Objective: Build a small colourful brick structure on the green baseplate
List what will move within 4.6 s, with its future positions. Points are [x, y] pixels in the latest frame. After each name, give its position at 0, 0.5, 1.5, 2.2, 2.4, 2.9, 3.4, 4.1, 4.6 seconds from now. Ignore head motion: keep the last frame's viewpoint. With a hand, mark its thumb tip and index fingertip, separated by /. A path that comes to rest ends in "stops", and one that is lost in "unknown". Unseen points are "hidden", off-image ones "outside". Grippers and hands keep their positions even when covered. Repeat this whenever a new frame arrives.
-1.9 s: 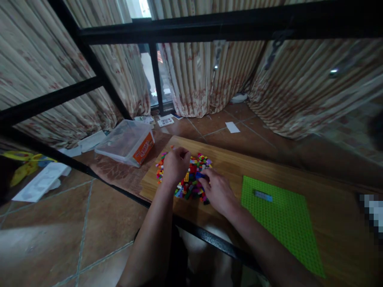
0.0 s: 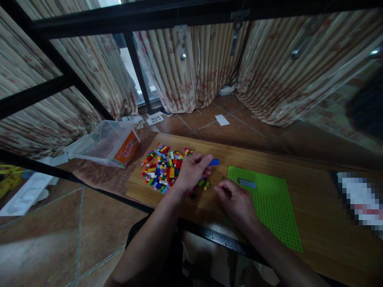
dark blue brick: [215, 163] [250, 195] [259, 185] [260, 187] [257, 185] stops
left hand: [215, 156]/[211, 166] [253, 187]/[246, 199] [240, 196]/[242, 184] [241, 197]/[242, 183] [239, 195]/[240, 182] [237, 188]/[240, 177] [240, 196]/[243, 180] [245, 198]/[245, 181] [247, 201]/[246, 181]
right hand: [216, 187]/[216, 191] [249, 200]/[242, 191] [260, 187]/[254, 184] [259, 187]/[254, 184] [257, 186]/[253, 183] [258, 184]/[256, 182] stops

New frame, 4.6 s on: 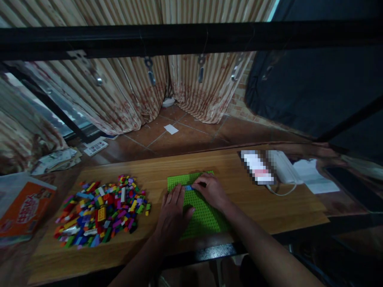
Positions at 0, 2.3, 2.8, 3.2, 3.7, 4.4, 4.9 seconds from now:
yellow rectangular brick: [102, 214] [99, 216] [104, 204] [156, 196] [178, 200] [186, 193] [182, 193]
left hand: [190, 208]/[185, 188] [97, 227]/[107, 210] [108, 211]/[110, 203] [157, 198]/[164, 196] [177, 199]/[181, 208] [174, 200]/[177, 188] [177, 204]/[181, 189]
right hand: [193, 184]/[194, 187] [194, 188]/[195, 185] [192, 190]/[194, 185] [179, 199]/[176, 192] [180, 205]/[179, 199] [183, 197]/[192, 200] [184, 195]/[186, 197]

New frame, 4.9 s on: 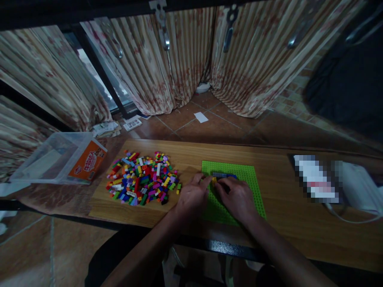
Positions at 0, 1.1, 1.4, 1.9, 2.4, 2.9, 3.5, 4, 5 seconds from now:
left hand: [207, 190]/[212, 177] [209, 187]/[209, 186] [212, 186]/[211, 185] [210, 187]/[211, 178] [209, 190]/[213, 178] [210, 189]/[213, 179] [205, 187]/[209, 173] [222, 201]/[220, 183] [228, 204]/[220, 183]
right hand: [216, 184]/[217, 186] [218, 182]/[217, 184] [220, 182]/[218, 185] [221, 181]/[217, 182] [221, 185]/[214, 180] [221, 189]/[214, 181] [232, 179]/[222, 174] [241, 173]/[236, 171] unknown

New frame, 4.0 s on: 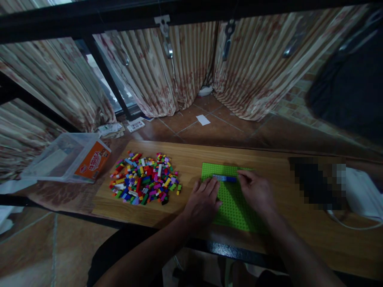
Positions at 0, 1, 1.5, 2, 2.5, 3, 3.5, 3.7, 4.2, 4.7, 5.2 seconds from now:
small light purple brick: hidden [173, 182] [173, 182] [174, 181] [181, 175] [208, 196] [234, 181] [237, 181] [226, 193] stops
left hand: [221, 203]/[220, 185] [227, 206]/[220, 185] [217, 195]/[216, 182] [167, 186]/[176, 182] [182, 179]/[184, 181] [212, 197]/[209, 192] [209, 192]/[209, 190] [209, 193]/[209, 191] [217, 197]/[220, 179] [220, 199]/[222, 179] [222, 197]/[223, 180]

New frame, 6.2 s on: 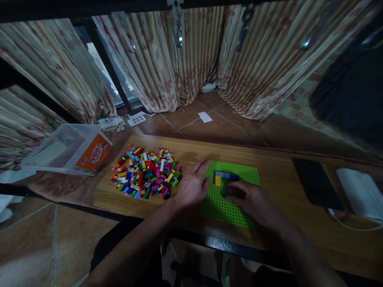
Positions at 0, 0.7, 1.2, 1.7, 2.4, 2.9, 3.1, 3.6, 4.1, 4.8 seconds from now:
small light purple brick: [230, 191] [190, 195] [183, 189] [184, 185] stops
grey brick: hidden hidden hidden hidden [152, 176] [162, 172] [162, 176] [190, 184] [224, 191] [214, 197]
left hand: [207, 179]/[211, 163] [131, 143]/[131, 135] [95, 143]/[98, 139] [97, 148]/[99, 143] [156, 167]/[161, 164] [168, 166]/[171, 174] [164, 163]/[166, 169] [163, 168]/[166, 164] [167, 168]/[169, 165] [170, 169]/[170, 165]
right hand: [228, 196]/[225, 190] [186, 199]/[185, 197] [175, 202]/[177, 196] [150, 196]/[151, 187] [170, 180]/[173, 174] [169, 177]/[171, 174] [168, 178]/[169, 174] [194, 188]/[198, 185] [227, 193]/[230, 194] [164, 178]/[168, 181]

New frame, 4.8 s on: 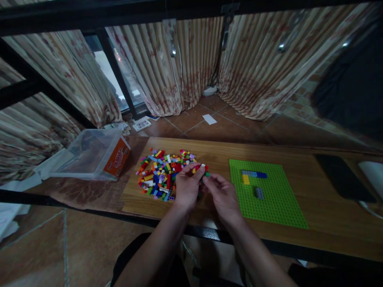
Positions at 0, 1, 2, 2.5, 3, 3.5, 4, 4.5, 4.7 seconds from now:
dark green brick: [207, 174] [233, 195] [246, 187] stops
left hand: [207, 168]/[201, 165] [178, 176]/[182, 164] [240, 197]/[243, 180] [245, 195]/[244, 175] [242, 194]/[243, 175] [242, 191]/[243, 175] [243, 188]/[243, 177] stops
right hand: [203, 177]/[203, 180] [234, 196]/[233, 188] [253, 190]/[248, 185] [260, 197]/[258, 190] [250, 193]/[251, 189] [251, 192]/[251, 188] [254, 188]/[253, 193] stops

